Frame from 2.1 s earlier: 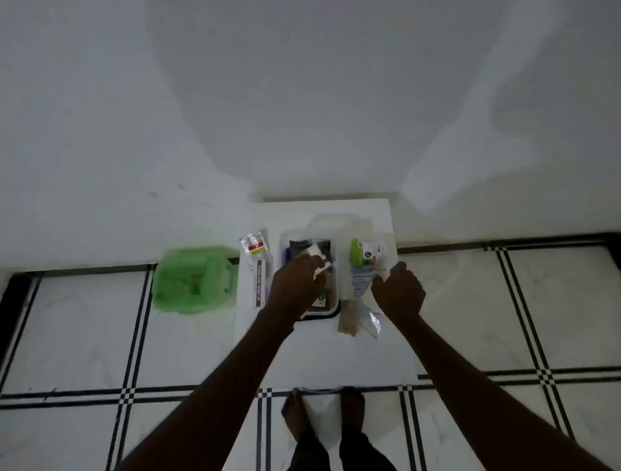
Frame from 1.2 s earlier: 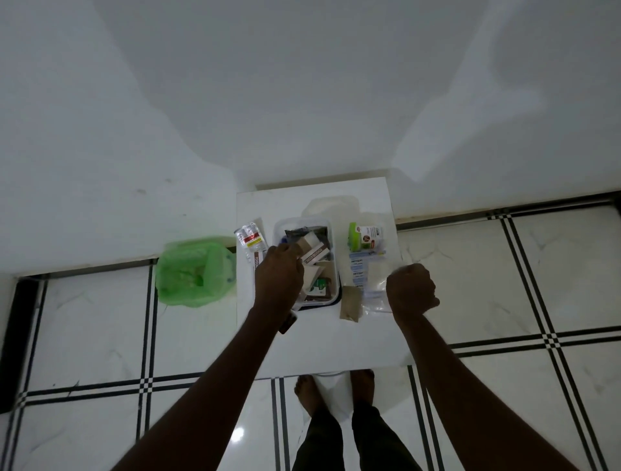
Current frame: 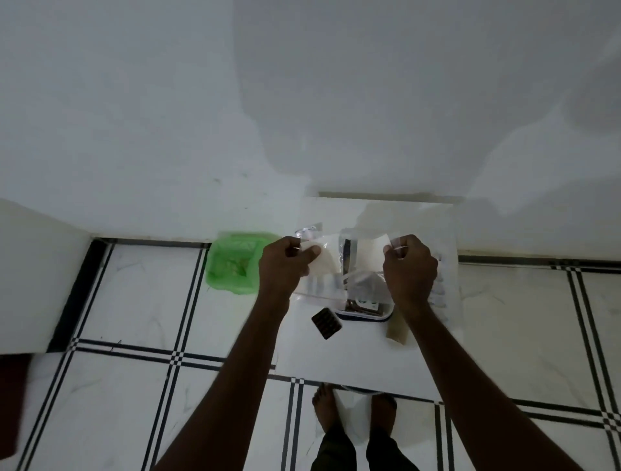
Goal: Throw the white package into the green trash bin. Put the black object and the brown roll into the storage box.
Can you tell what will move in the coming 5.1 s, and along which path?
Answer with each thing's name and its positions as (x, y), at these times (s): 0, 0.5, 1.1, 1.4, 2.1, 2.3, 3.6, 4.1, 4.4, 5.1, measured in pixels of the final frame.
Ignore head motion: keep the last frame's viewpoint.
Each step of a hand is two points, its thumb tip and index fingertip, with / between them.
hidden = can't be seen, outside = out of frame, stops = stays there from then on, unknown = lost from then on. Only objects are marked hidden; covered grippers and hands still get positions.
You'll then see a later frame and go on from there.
white package in clear wrapper: (370, 262) (269, 257) (248, 258) stops
white package in clear wrapper: (322, 267) (252, 265) (240, 271) stops
flat black square object: (326, 322) (326, 322) (326, 322) (326, 322) (326, 322) (326, 322) (307, 299) (357, 240) hidden hidden
brown bandage roll: (397, 328) (397, 328) (397, 328) (397, 328) (397, 328) (397, 328) (352, 282) (352, 281) stops
left hand: (316, 251)/(308, 251) (216, 259)/(212, 261) (206, 263)/(205, 270) (217, 271)/(215, 271) (229, 230)/(245, 227) (297, 266)/(313, 266) (303, 301)/(303, 297) (346, 245)/(345, 246) (346, 243)/(343, 255) (341, 268)/(346, 253)
right hand: (391, 246)/(393, 247) (259, 247)/(262, 246) (232, 253)/(236, 253) (236, 259)/(237, 263) (253, 215)/(251, 217) (328, 251)/(321, 251) (366, 290)/(354, 274) (361, 293)/(359, 276) (364, 299)/(362, 280) (424, 279)/(423, 249)

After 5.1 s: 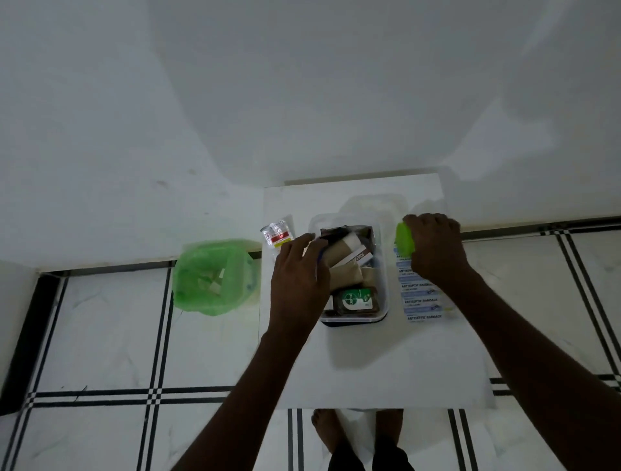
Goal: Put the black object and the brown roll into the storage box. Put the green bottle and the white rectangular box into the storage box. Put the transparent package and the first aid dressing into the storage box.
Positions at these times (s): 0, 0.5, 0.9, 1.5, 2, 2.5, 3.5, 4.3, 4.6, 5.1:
green-capped bottle: (415, 239) (346, 226) (332, 248) (337, 245) stops
white rectangular box: hidden (285, 273) (275, 261) (374, 232) (369, 258) (368, 254) (369, 252) (369, 252) (369, 252) hidden
transparent packet with red and yellow label: (278, 234) (278, 234) (278, 234) (278, 234) (278, 234) (278, 234) (278, 234) (271, 241) (287, 241) (339, 285)
strip of antiseptic bandages: (420, 289) (420, 289) (420, 289) (420, 289) (420, 289) (420, 289) (410, 278) (402, 232) (397, 222) (375, 260)
left hand: (318, 263)/(321, 244) (292, 288)/(278, 271) (284, 277)/(265, 261) (327, 256)/(332, 234) (315, 255)/(325, 233) (316, 256)/(325, 234) (299, 251)/(306, 254) (275, 254)/(263, 245) (277, 244)/(276, 243) (328, 282)/(325, 276)
right hand: (419, 262)/(413, 226) (346, 247)/(341, 206) (337, 254)/(335, 224) (368, 216)/(380, 217) (353, 257)/(380, 221) (357, 272)/(367, 220) (395, 280)/(440, 255) (414, 217)/(417, 220) (414, 202)/(416, 205) (390, 236)/(391, 235)

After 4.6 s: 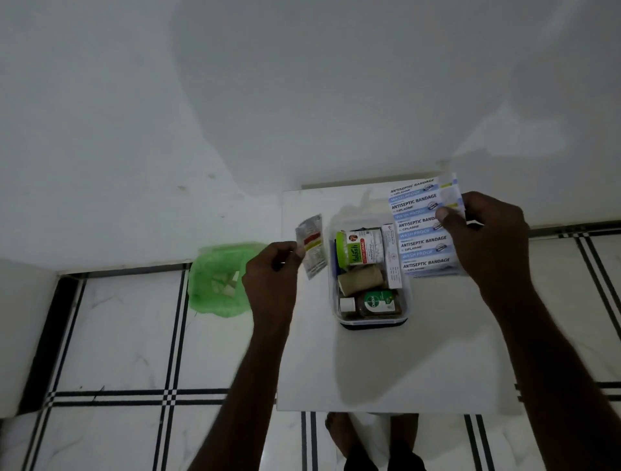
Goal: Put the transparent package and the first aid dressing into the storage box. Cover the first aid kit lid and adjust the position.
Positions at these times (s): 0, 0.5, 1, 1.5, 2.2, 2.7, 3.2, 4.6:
white rectangular box: (392, 255) hidden hidden hidden (382, 246) hidden hidden hidden
transparent packet with red and yellow label: (311, 245) (363, 289) hidden hidden hidden hidden hidden hidden
strip of antiseptic bandages: (426, 226) (404, 269) (365, 281) (363, 276) (351, 269) (352, 267) hidden hidden
black first aid lid: (374, 326) (374, 326) (374, 326) (374, 326) (416, 270) (395, 256) (376, 263) (379, 264)
clear plastic storage box: (369, 270) (369, 270) (369, 270) (367, 271) (358, 264) (371, 266) (375, 269) (379, 265)
left hand: (302, 248)/(301, 246) (352, 286)/(349, 280) (352, 265)/(338, 240) (341, 265)/(326, 237) (317, 267)/(321, 254) (329, 254)/(335, 255) (340, 252)/(329, 240) (339, 231)/(337, 234)
right hand: (442, 206)/(443, 209) (416, 240)/(417, 239) (369, 262)/(387, 251) (379, 273)/(396, 239) (433, 268)/(433, 263) (363, 273)/(374, 248) (405, 256)/(416, 240) (383, 210)/(391, 222)

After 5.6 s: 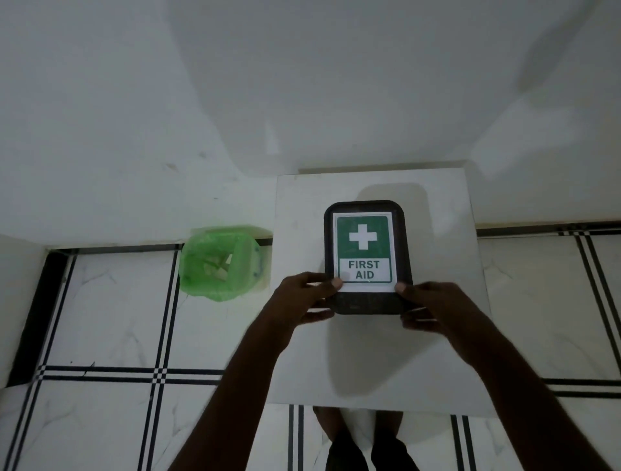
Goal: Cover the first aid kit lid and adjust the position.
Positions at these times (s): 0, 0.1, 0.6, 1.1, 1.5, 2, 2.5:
black first aid lid: (367, 257) (368, 257) (368, 257) (367, 251) (368, 251) (368, 250) (374, 247)
clear plastic storage box: (367, 261) (368, 261) (368, 262) (366, 256) (368, 256) (368, 254) (376, 253)
left hand: (340, 283)/(333, 283) (339, 293)/(334, 293) (340, 292)/(333, 292) (351, 289)/(339, 279) (338, 273)/(333, 268) (337, 270)/(331, 271) (345, 263)/(328, 256)
right hand: (394, 288)/(398, 298) (397, 297)/(398, 303) (398, 294)/(402, 300) (353, 241)/(386, 202) (355, 243)/(392, 202) (362, 242)/(394, 202) (393, 240)/(419, 217)

